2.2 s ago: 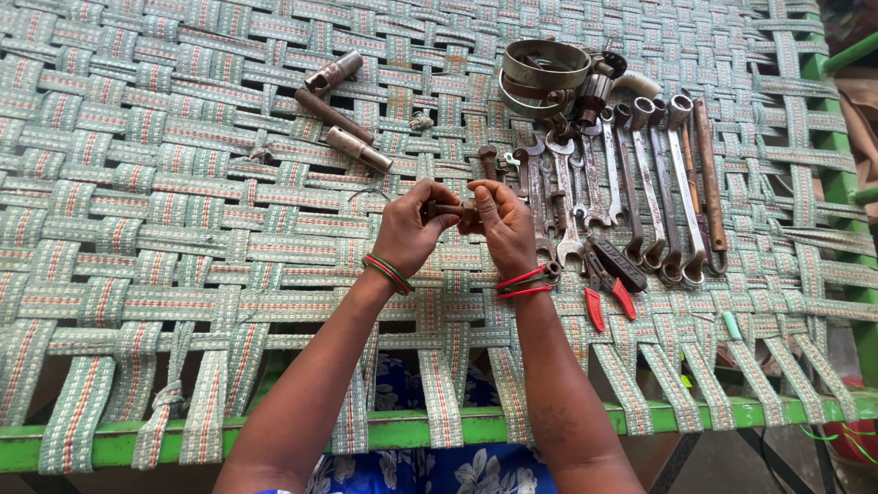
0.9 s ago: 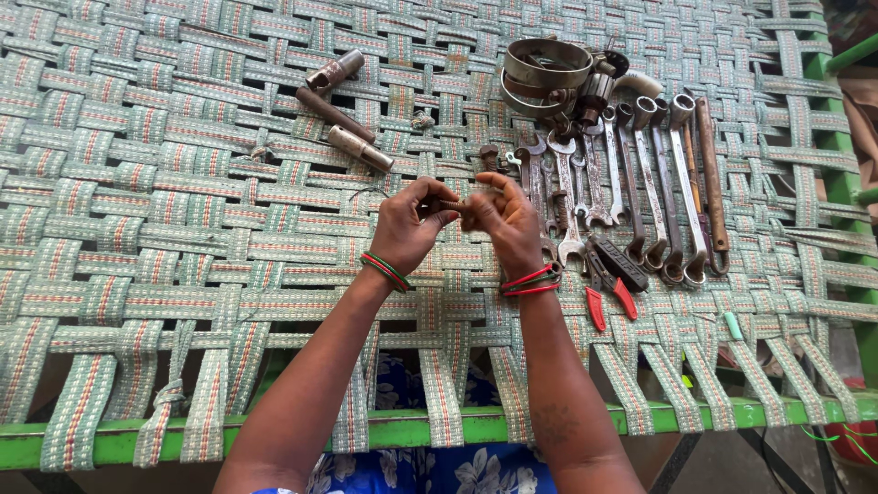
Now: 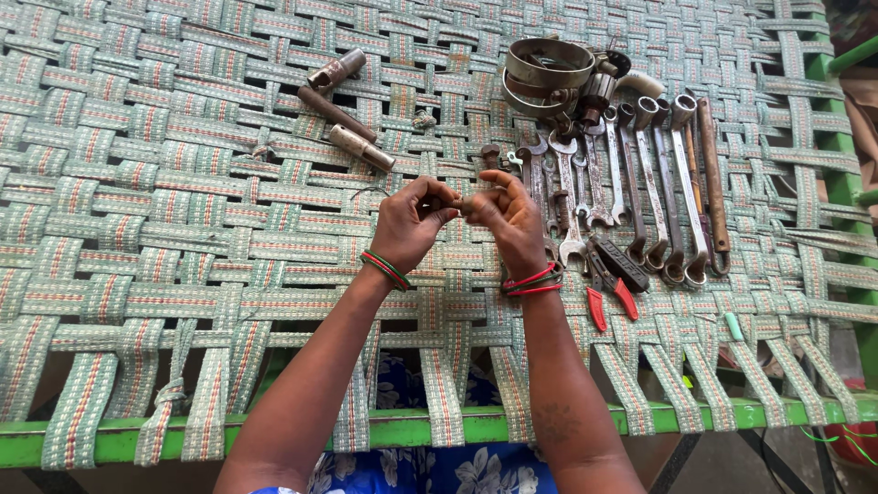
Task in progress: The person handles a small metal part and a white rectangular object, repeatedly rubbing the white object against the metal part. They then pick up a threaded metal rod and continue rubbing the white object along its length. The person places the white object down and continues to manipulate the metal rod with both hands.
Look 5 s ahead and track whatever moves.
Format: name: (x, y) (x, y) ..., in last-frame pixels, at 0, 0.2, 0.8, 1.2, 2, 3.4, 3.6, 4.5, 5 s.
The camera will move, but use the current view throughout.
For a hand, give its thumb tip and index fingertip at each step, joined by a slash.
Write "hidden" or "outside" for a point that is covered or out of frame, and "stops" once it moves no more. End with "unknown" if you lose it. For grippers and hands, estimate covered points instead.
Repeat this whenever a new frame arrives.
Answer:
right hand: (477, 199)/(480, 175) (470, 212)/(478, 176) (472, 208)/(475, 181) (476, 202)/(477, 182) (472, 211)/(480, 177) (468, 211)/(475, 181) (468, 210)/(473, 182) (465, 220)/(465, 196) (469, 213)/(466, 199)

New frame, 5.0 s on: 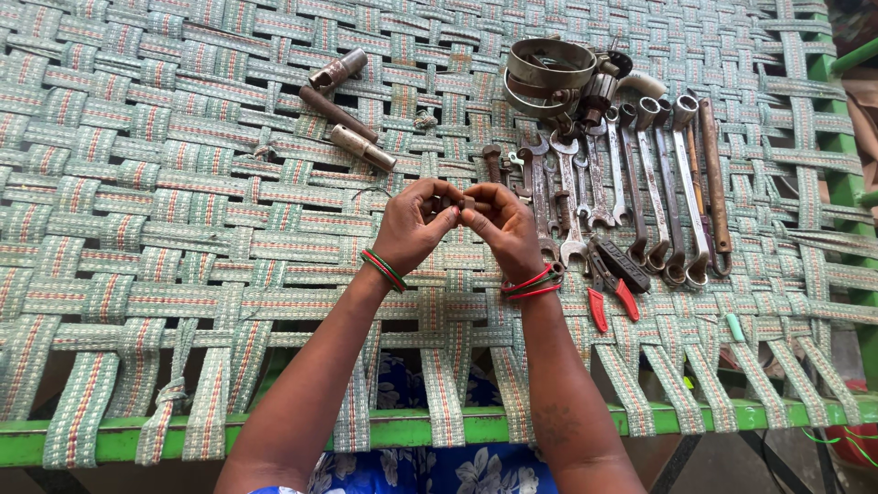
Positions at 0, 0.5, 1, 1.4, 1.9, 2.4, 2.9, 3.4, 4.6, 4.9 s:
rusty threaded bolt: (446, 203) (446, 204) (448, 205) (451, 202) (450, 205) (457, 207) (456, 206) (461, 205) stops
right hand: (471, 213)/(469, 200) (468, 212)/(475, 186) (481, 200)/(475, 193) (482, 209)/(480, 189) (473, 208)/(471, 196) (494, 213)/(491, 190) (480, 204)/(471, 195) (490, 222)/(491, 193) (480, 205)/(472, 190) (490, 202)/(482, 189)

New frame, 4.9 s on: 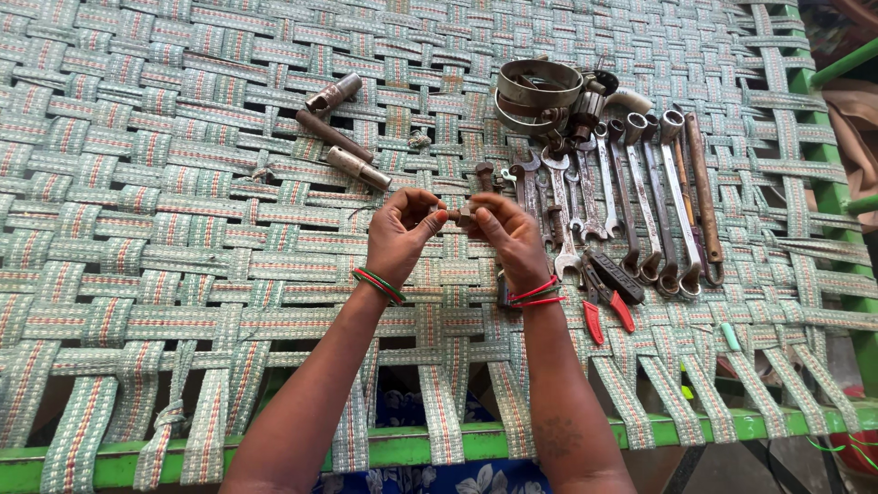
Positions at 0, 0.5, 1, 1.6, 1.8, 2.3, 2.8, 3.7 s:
left hand: (444, 213)/(438, 205) (444, 213)/(437, 204) (441, 210)/(434, 201) (436, 207)/(429, 200) (434, 207)/(429, 200) (432, 204)/(426, 199) stops
right hand: (479, 213)/(472, 201) (466, 218)/(460, 205) (467, 231)/(471, 196) (463, 232)/(467, 205) (467, 215)/(462, 202) (468, 225)/(468, 196) (460, 220)/(454, 204) (456, 227)/(458, 202)

